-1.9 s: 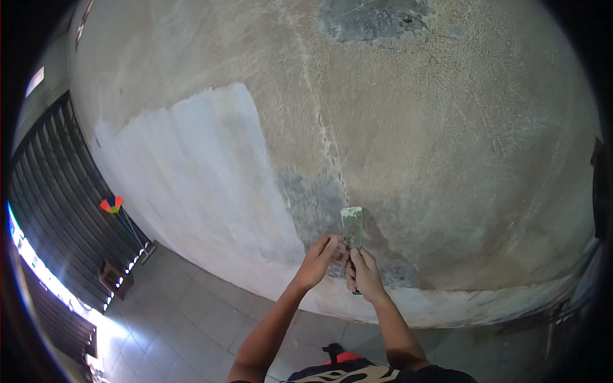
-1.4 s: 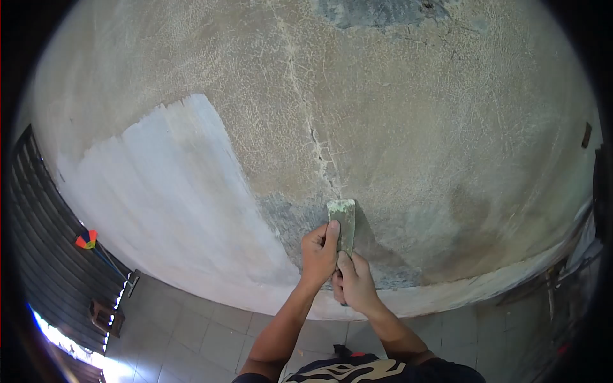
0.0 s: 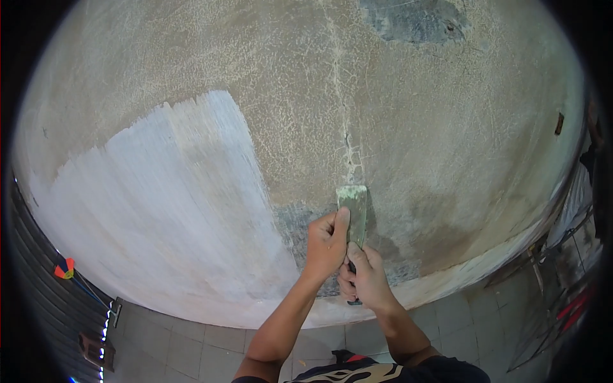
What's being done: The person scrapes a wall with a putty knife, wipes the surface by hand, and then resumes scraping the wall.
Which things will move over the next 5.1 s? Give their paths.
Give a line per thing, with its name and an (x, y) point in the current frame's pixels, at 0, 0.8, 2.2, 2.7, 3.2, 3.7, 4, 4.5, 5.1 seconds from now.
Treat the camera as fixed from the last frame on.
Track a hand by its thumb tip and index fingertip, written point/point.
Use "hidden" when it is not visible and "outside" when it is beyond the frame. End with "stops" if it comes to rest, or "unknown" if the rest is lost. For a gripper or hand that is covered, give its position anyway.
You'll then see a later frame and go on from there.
metal putty knife with dark handle: (354, 237) (351, 239) (346, 242) (344, 246) (341, 241) (339, 247) (339, 243) (339, 241) (337, 246)
left hand: (344, 210)/(348, 234) (340, 212)/(344, 236) (334, 212)/(339, 237) (333, 219)/(334, 243) (330, 211)/(335, 239) (327, 218)/(330, 241) (326, 214)/(328, 238) (327, 210)/(329, 234) (324, 215)/(327, 241)
right hand: (353, 242)/(348, 261) (349, 244)/(345, 263) (343, 246)/(339, 264) (341, 252)/(338, 269) (338, 246)/(334, 265) (337, 249)/(333, 267) (336, 249)/(333, 265) (338, 244)/(333, 264) (334, 251)/(331, 268)

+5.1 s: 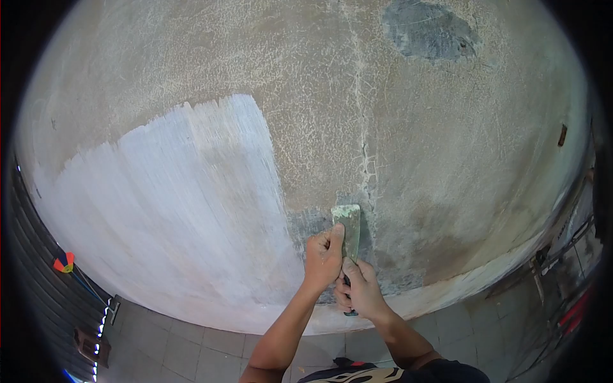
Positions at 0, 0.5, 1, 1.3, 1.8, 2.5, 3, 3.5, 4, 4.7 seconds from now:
metal putty knife with dark handle: (350, 252) (348, 246) (349, 244) (348, 246) (349, 246) (349, 237) (347, 249) (344, 232) (345, 253) (345, 250)
left hand: (338, 222)/(339, 247) (337, 215)/(340, 244) (337, 213)/(340, 239) (336, 213)/(341, 240) (337, 213)/(340, 240) (336, 203)/(340, 234) (333, 213)/(338, 238) (332, 198)/(336, 230) (334, 222)/(334, 248) (334, 219)/(337, 247)
right hand: (346, 256)/(343, 274) (346, 250)/(342, 269) (347, 248)/(343, 267) (345, 251)/(342, 269) (347, 250)/(343, 268) (347, 240)/(342, 261) (343, 251)/(339, 270) (342, 236)/(336, 257) (341, 257)/(337, 274) (342, 255)/(338, 271)

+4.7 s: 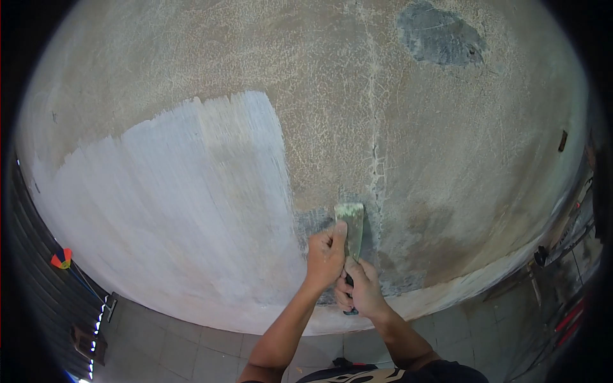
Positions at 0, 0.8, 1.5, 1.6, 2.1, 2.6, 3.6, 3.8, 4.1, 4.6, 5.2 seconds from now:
metal putty knife with dark handle: (352, 251) (356, 259) (354, 261) (352, 252) (351, 251) (349, 251) (345, 251) (345, 257) (344, 259) (340, 251) (336, 251)
left hand: (342, 220)/(344, 248) (346, 229)/(346, 251) (344, 230)/(344, 252) (342, 224)/(344, 248) (339, 224)/(339, 250) (338, 221)/(342, 248) (334, 218)/(338, 246) (333, 224)/(335, 249) (332, 225)/(334, 249) (329, 217)/(331, 245) (325, 217)/(329, 245)
right hand: (350, 255)/(345, 271) (352, 262)/(348, 280) (350, 263)/(345, 280) (350, 256)/(345, 273) (349, 255)/(343, 272) (346, 255)/(341, 273) (342, 254)/(339, 273) (342, 261)/(338, 279) (339, 261)/(336, 280) (337, 253)/(333, 273) (332, 254)/(329, 273)

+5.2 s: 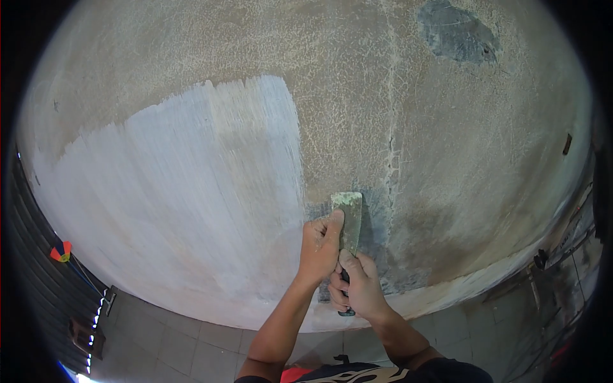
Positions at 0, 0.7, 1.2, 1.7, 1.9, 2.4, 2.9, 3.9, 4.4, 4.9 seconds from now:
metal putty knife with dark handle: (349, 245) (344, 244) (342, 247) (336, 249) (336, 244) (332, 250) (328, 242) (322, 242) (319, 255) (317, 242)
left hand: (338, 210)/(341, 239) (333, 210)/(335, 240) (331, 212)/(333, 240) (327, 216)/(328, 244) (325, 210)/(324, 241) (323, 218)/(321, 245) (320, 207)/(317, 237) (315, 207)/(314, 239) (311, 219)/(311, 246) (309, 205)/(308, 237)
right hand: (346, 248)/(341, 268) (341, 248)/(336, 267) (338, 252)/(335, 272) (333, 253)/(329, 273) (331, 248)/(328, 269) (328, 255)/(326, 274) (326, 246)/(320, 268) (319, 247)/(314, 267) (314, 258)/(311, 277) (313, 243)/(309, 266)

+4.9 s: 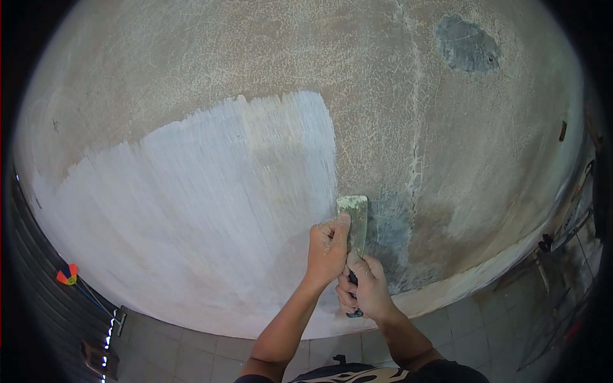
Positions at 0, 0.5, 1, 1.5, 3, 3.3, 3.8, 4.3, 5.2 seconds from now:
metal putty knife with dark handle: (355, 248) (357, 253) (356, 235) (358, 242) (357, 238) (356, 238) (354, 243) (358, 239) (361, 246)
left hand: (344, 214)/(345, 244) (345, 215)/(343, 242) (346, 201)/(346, 232) (346, 208)/(350, 236) (346, 202)/(348, 232) (345, 200)/(344, 232) (345, 205)/(343, 235) (349, 206)/(350, 234) (351, 208)/(348, 236)

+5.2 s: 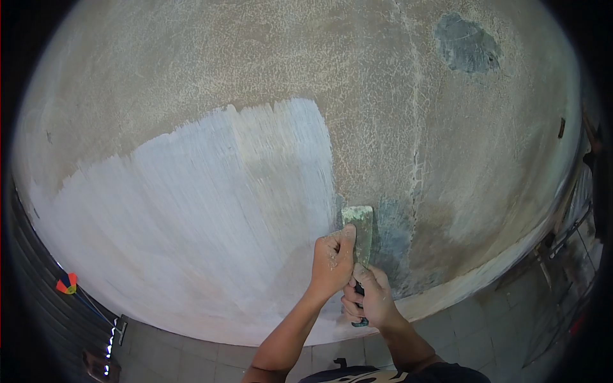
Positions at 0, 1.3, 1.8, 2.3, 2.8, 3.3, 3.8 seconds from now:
metal putty knife with dark handle: (361, 259) (359, 248) (357, 275) (406, 325) (381, 267) (388, 256) (395, 249)
left hand: (350, 219)/(348, 248) (348, 210)/(345, 243) (349, 250)/(348, 269) (328, 358)/(323, 356) (374, 244)/(383, 254) (377, 221)/(378, 249) (381, 212)/(384, 243)
right hand: (360, 258)/(354, 279) (361, 252)/(353, 275) (357, 278)/(351, 297) (407, 328)/(408, 330) (383, 278)/(378, 278) (386, 281)/(378, 300) (393, 276)/(387, 293)

